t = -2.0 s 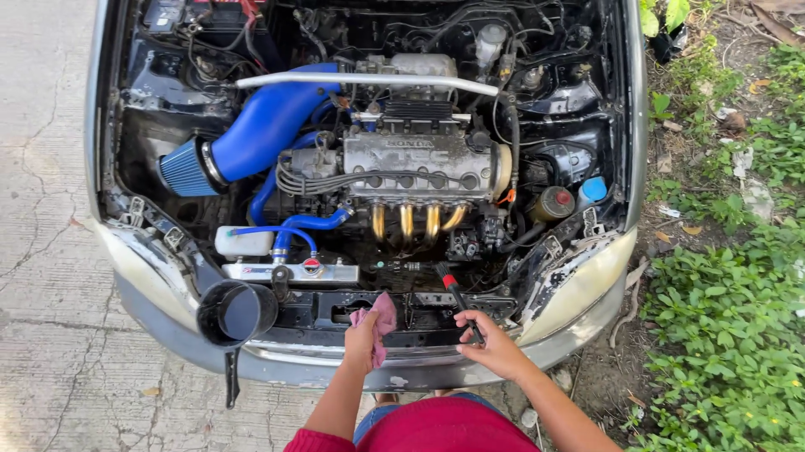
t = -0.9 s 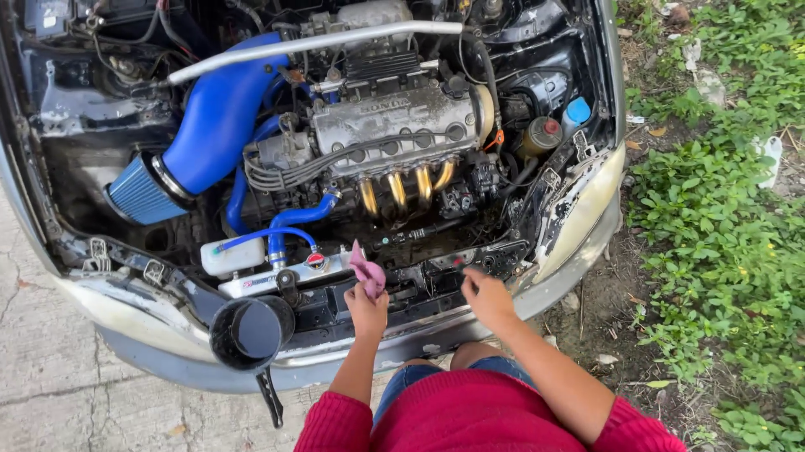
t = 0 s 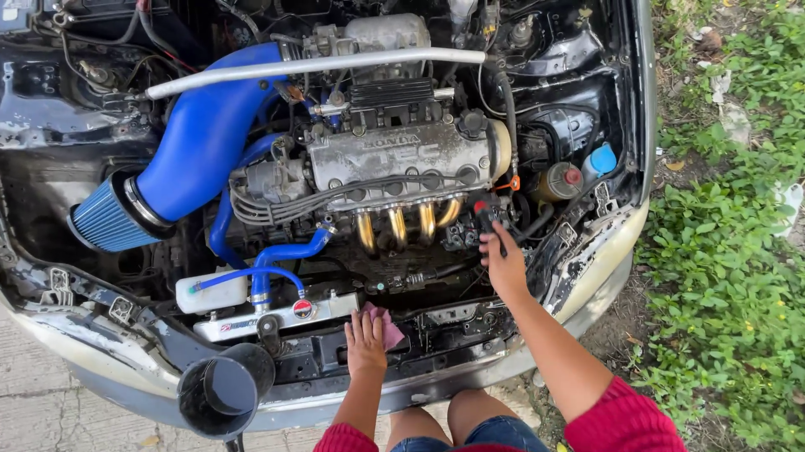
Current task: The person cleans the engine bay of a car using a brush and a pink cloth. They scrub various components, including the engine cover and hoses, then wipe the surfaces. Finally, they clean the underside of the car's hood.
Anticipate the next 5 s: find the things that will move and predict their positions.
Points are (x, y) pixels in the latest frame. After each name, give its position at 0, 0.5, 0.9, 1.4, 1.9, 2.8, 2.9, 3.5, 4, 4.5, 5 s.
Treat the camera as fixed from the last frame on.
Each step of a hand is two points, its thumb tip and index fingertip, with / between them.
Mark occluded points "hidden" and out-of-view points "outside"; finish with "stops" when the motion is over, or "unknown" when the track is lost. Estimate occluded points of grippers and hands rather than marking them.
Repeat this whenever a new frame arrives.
black detailing brush with red collar: (488, 222) (455, 189) (498, 150) (544, 159) (518, 333) (578, 408) (597, 417) (663, 438) (707, 382) (754, 307) outside
pink cloth: (384, 328) (382, 329) (382, 329) (382, 329) (383, 323) (451, 358) (463, 370) (527, 374) (569, 280) (610, 246) (715, 231)
left hand: (379, 347)/(377, 314) (380, 351)/(377, 319) (380, 349)/(377, 317) (386, 348)/(378, 317) (382, 346)/(375, 309) (439, 372)/(438, 367) (451, 381)/(441, 369) (510, 360)/(510, 368) (577, 297)/(560, 290) (619, 269)/(603, 252) (728, 239)/(718, 239)
right hand: (492, 237)/(495, 223) (468, 206)/(462, 190) (507, 150)/(498, 144) (552, 169)/(543, 162) (529, 350)/(518, 334) (597, 428)/(577, 408) (620, 439)/(597, 417) outside/(664, 436) (733, 400)/(706, 383) (786, 317)/(755, 306) outside

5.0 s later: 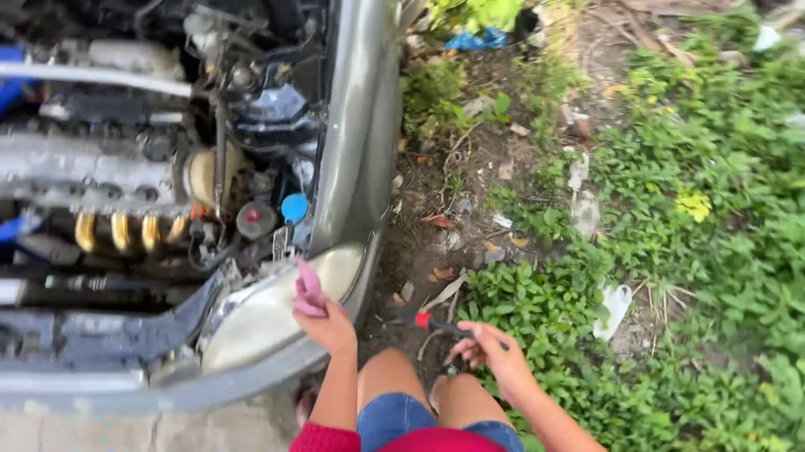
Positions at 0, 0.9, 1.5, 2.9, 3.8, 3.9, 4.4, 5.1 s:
black detailing brush with red collar: (447, 328) (397, 129) (352, 65) outside outside outside outside (317, 88)
pink cloth: (309, 290) (340, 164) (365, 55) outside outside outside outside outside
left hand: (324, 301)/(311, 299) (344, 177)/(311, 154) (360, 71)/(357, 64) outside outside outside outside (320, 78)/(309, 85)
right hand: (475, 328)/(457, 324) (419, 148)/(402, 149) (394, 75)/(377, 70) outside outside outside outside outside

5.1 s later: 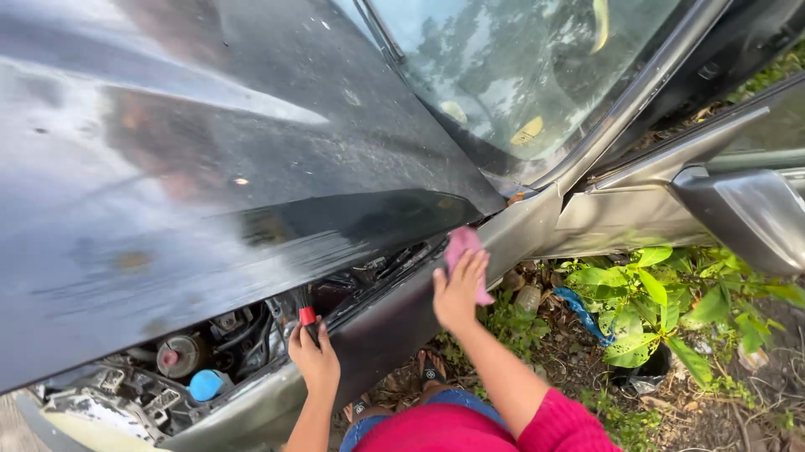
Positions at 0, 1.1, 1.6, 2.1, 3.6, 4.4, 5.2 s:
black detailing brush with red collar: (311, 329) (334, 321) (335, 320) (338, 319) (308, 338) (279, 362) (280, 363)
pink cloth: (465, 261) (439, 184) outside (321, 127) outside hidden (131, 329)
left hand: (320, 325)/(312, 316) (344, 324)/(332, 316) (343, 323)/(333, 315) (346, 325)/(338, 320) (313, 342)/(304, 331) (285, 366)/(276, 355) (286, 366)/(276, 355)
right hand: (440, 266)/(474, 247) (449, 187)/(437, 168) outside (340, 137)/(331, 124) (22, 261)/(27, 173) unknown

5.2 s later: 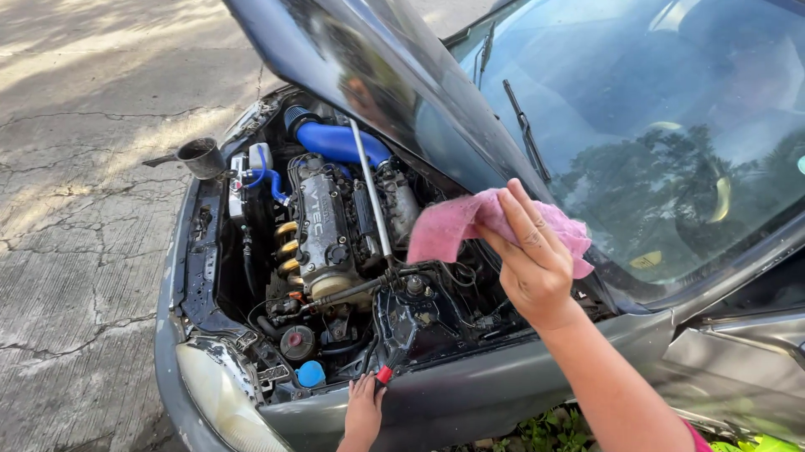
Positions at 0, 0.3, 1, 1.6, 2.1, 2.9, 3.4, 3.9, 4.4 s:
black detailing brush with red collar: (380, 382) (379, 382) (444, 352) (457, 354) (439, 338) (587, 352) (594, 232) (605, 236) (610, 247)
pink cloth: (497, 226) (574, 284) (492, 336) (488, 343) (461, 319) (428, 262) (455, 240) (512, 268) (481, 288)
left hand: (385, 386)/(378, 375) (383, 386)/(375, 375) (458, 349)/(463, 347) (465, 342)/(472, 339) (435, 323)/(452, 325) (397, 261)/(423, 240) (490, 242)/(492, 240) (532, 271)/(543, 295) (523, 263)/(522, 255)
right hand: (505, 232)/(482, 225) (577, 289)/(560, 281) (505, 319)/(495, 315) (500, 318)/(491, 316) (459, 365)/(456, 349) (568, 379)/(561, 373) (592, 273)/(577, 262) (595, 275)/(577, 264) (599, 281)/(582, 274)

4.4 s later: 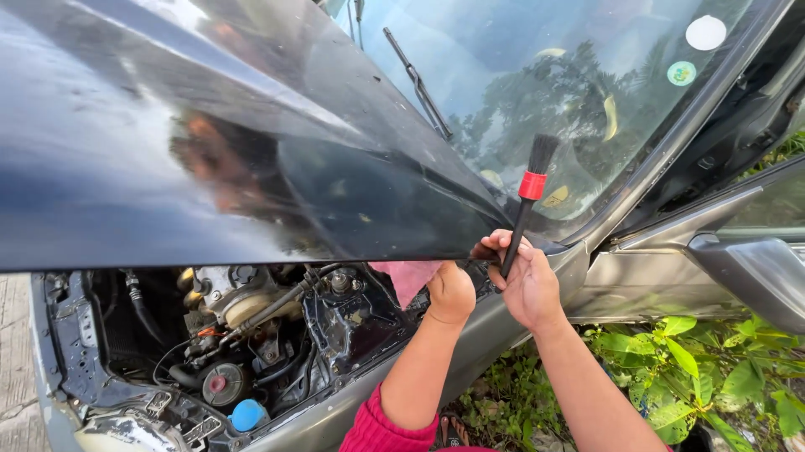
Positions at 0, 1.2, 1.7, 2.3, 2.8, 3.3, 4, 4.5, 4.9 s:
black detailing brush with red collar: (525, 210) (535, 208) (535, 211) (549, 214) (551, 215) (544, 218) (550, 220) (547, 220) (548, 233)
pink cloth: (407, 276) (393, 256) (294, 272) (282, 225) (142, 191) (132, 194) outside (106, 202) (285, 234)
left hand: (445, 238)/(442, 231) (419, 236)/(456, 261) (328, 232)/(397, 268) (321, 216)/(350, 188) (171, 191)/(203, 133) (217, 175)/(225, 137) outside (22, 114)/(69, 114) (272, 232)/(285, 189)
right hand: (520, 249)/(503, 245) (529, 247)/(513, 242) (527, 248)/(513, 245) (542, 247)/(530, 242) (542, 248)/(530, 241) (534, 249)/(520, 241) (536, 257)/(523, 250) (529, 258)/(517, 249) (532, 264)/(518, 261)

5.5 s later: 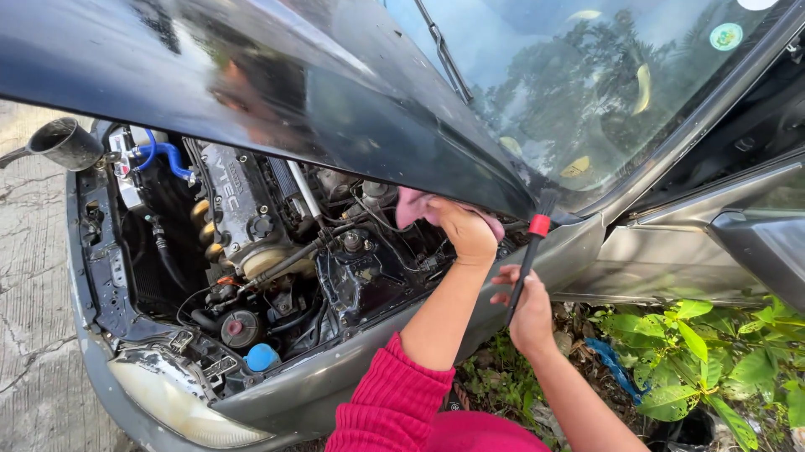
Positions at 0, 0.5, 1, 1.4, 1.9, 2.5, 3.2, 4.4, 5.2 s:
black detailing brush with red collar: (531, 252) (514, 298) (403, 290) (403, 297) (422, 303) (387, 296) (368, 312) (370, 337) (402, 327)
pink cloth: (434, 208) (403, 246) (426, 270) (423, 270) (454, 268) (453, 227) (491, 243) (471, 242) (485, 242)
left hand: (436, 197)/(431, 181) (381, 227)/(391, 234) (415, 276)/(411, 270) (414, 287)/(400, 282) (439, 298)/(428, 285) (400, 297)/(413, 271) (382, 309)/(392, 283) (381, 320)/(381, 302) (416, 317)/(423, 300)
right hand: (526, 278)/(515, 281) (511, 320)/(497, 321) (416, 314)/(415, 316) (429, 322)/(423, 320) (467, 258)/(464, 258) (482, 214)/(479, 209) (505, 215)/(512, 219) (505, 224)/(508, 214) (483, 211)/(486, 218)

